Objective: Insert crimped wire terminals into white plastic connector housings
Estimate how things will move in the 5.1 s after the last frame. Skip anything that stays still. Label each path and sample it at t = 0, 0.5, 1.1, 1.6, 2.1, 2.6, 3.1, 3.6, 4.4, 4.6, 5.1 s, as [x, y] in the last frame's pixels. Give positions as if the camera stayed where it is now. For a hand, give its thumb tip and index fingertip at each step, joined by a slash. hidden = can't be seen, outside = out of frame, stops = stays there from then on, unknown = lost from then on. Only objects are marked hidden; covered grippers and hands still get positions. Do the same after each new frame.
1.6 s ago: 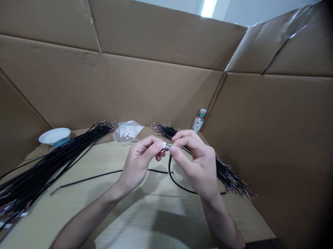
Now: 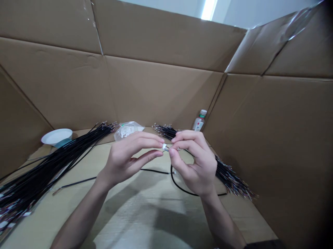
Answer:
white plastic connector housing: [164, 147] [164, 149] [165, 152] [166, 152] [165, 151] [165, 152] [166, 153] [165, 148] [167, 152] [167, 149] [166, 154]
black cable with crimped wires: [183, 190] [182, 194] [182, 192] [183, 192] [181, 189] [173, 180] [173, 174] [214, 194] [172, 175] [172, 175] [173, 179]
left hand: [160, 154]/[165, 147] [162, 154]/[166, 150] [161, 153]/[166, 154] stops
right hand: [171, 148]/[170, 152] [173, 148]/[172, 153] [174, 154]/[173, 160] [174, 153]/[174, 159] [173, 150]/[169, 156] [173, 151]/[168, 158] [175, 152]/[170, 157] [174, 150]/[166, 156] [172, 149]/[169, 155] [172, 149]/[170, 155] [174, 152]/[171, 155]

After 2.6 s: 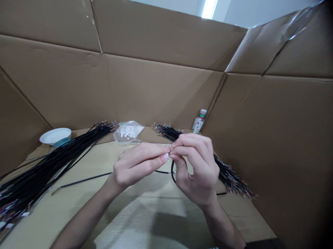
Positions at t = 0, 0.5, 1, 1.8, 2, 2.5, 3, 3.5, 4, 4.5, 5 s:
white plastic connector housing: [166, 152] [167, 153] [166, 148] [168, 151] [167, 149] [167, 153] [168, 155] [159, 141] [161, 142] [163, 144] [163, 155]
black cable with crimped wires: [174, 180] [174, 174] [216, 194] [173, 175] [173, 175] [174, 179] [174, 180] [176, 183] [178, 187] [178, 186] [182, 192]
right hand: [174, 151]/[169, 157] [176, 152]/[172, 157] [175, 149]/[167, 156] [173, 149]/[170, 155] [173, 149]/[171, 154] [175, 152]/[172, 155] [173, 152]/[170, 156] [163, 149]/[165, 148] [165, 150]/[169, 151] [167, 152]/[173, 158] [165, 158]/[170, 154]

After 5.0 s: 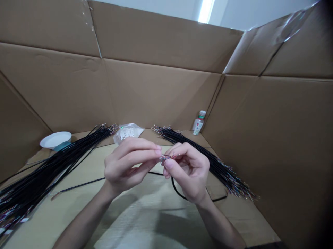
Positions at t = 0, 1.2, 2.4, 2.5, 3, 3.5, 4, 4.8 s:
white plastic connector housing: [161, 158] [160, 155] [167, 161] [167, 161] [166, 158] [165, 155] [162, 153] [168, 158]
black cable with crimped wires: [181, 195] [215, 199] [183, 203] [183, 203] [184, 199] [178, 189] [177, 192] [183, 199]
left hand: [159, 155]/[162, 155] [156, 151]/[160, 152] [161, 160]/[167, 159] [161, 160]/[167, 160] [162, 157]/[166, 160] [161, 154]/[167, 156] [160, 152]/[164, 152] [162, 155]/[166, 157]
right hand: [164, 160]/[169, 157] [169, 155]/[164, 159] [174, 156]/[171, 164] [173, 157]/[170, 165] [172, 154]/[166, 162] [175, 156]/[169, 159] [172, 152]/[167, 156] [176, 151]/[173, 158]

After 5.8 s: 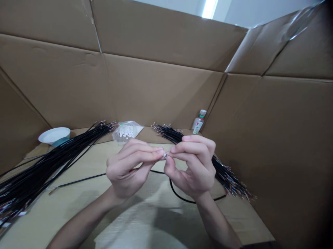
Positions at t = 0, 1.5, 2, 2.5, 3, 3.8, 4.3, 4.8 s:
white plastic connector housing: [164, 154] [162, 162] [163, 162] [162, 160] [160, 158] hidden hidden hidden
black cable with crimped wires: [182, 199] [180, 200] [179, 205] [218, 199] [177, 196] [177, 201] [180, 203] [220, 207]
left hand: [160, 153]/[165, 156] [157, 161]/[161, 164] [159, 161]/[162, 165] [157, 159]/[161, 164] [158, 158]/[158, 161] [155, 160]/[157, 159] [154, 157]/[152, 157] [155, 156]/[152, 160]
right hand: [171, 150]/[167, 158] [169, 157]/[167, 166] [170, 158]/[168, 166] [169, 159]/[164, 165] [172, 157]/[170, 164] [162, 158]/[162, 161] [156, 158]/[157, 163] [158, 162]/[157, 168]

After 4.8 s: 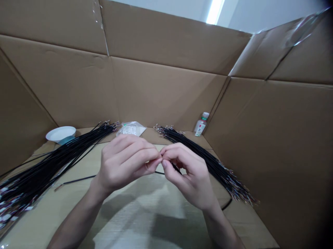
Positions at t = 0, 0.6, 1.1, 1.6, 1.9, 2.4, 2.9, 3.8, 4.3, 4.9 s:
white plastic connector housing: hidden [164, 150] [167, 153] [168, 154] [168, 154] [168, 154] [168, 154] [170, 155] [167, 152] [163, 152]
black cable with crimped wires: [225, 207] [193, 198] [185, 192] [183, 188] hidden hidden hidden [222, 195] [220, 194] [186, 192]
left hand: [161, 156]/[158, 159] [167, 154]/[166, 150] [170, 154]/[167, 156] [169, 154]/[168, 156] [169, 153]/[168, 157] [170, 157]/[168, 155] [170, 157]/[166, 156] [164, 156]/[174, 159] [160, 156]/[171, 155] [162, 157]/[170, 144]
right hand: [163, 162]/[162, 167] [170, 148]/[168, 153] [176, 155]/[175, 158] [177, 155]/[175, 159] [177, 153]/[174, 157] [178, 154]/[176, 159] [178, 153]/[176, 159] [181, 153]/[172, 156] [178, 154]/[179, 145] [171, 153]/[187, 142]

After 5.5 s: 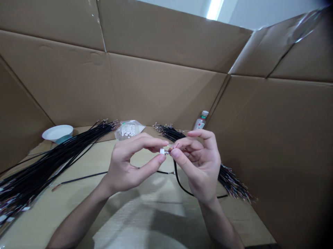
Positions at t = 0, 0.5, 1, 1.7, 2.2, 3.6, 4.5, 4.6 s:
white plastic connector housing: [162, 151] [164, 153] [165, 154] [164, 159] [160, 160] [166, 158] [164, 153] [164, 155]
black cable with crimped wires: [186, 192] [187, 192] [187, 191] [184, 196] [183, 195] [174, 162] [178, 183] [177, 184]
left hand: [163, 156]/[171, 146] [162, 157]/[167, 152] [162, 159]/[167, 159] [162, 159]/[167, 157] [160, 157]/[159, 160] [166, 162]/[166, 164] [162, 158]/[164, 160] [162, 159]/[164, 162]
right hand: [173, 150]/[189, 136] [175, 151]/[192, 137] [174, 153]/[191, 135] [168, 157]/[184, 135] [166, 157]/[182, 135] [175, 168]/[200, 148] [173, 157]/[188, 155] [173, 159]/[195, 156]

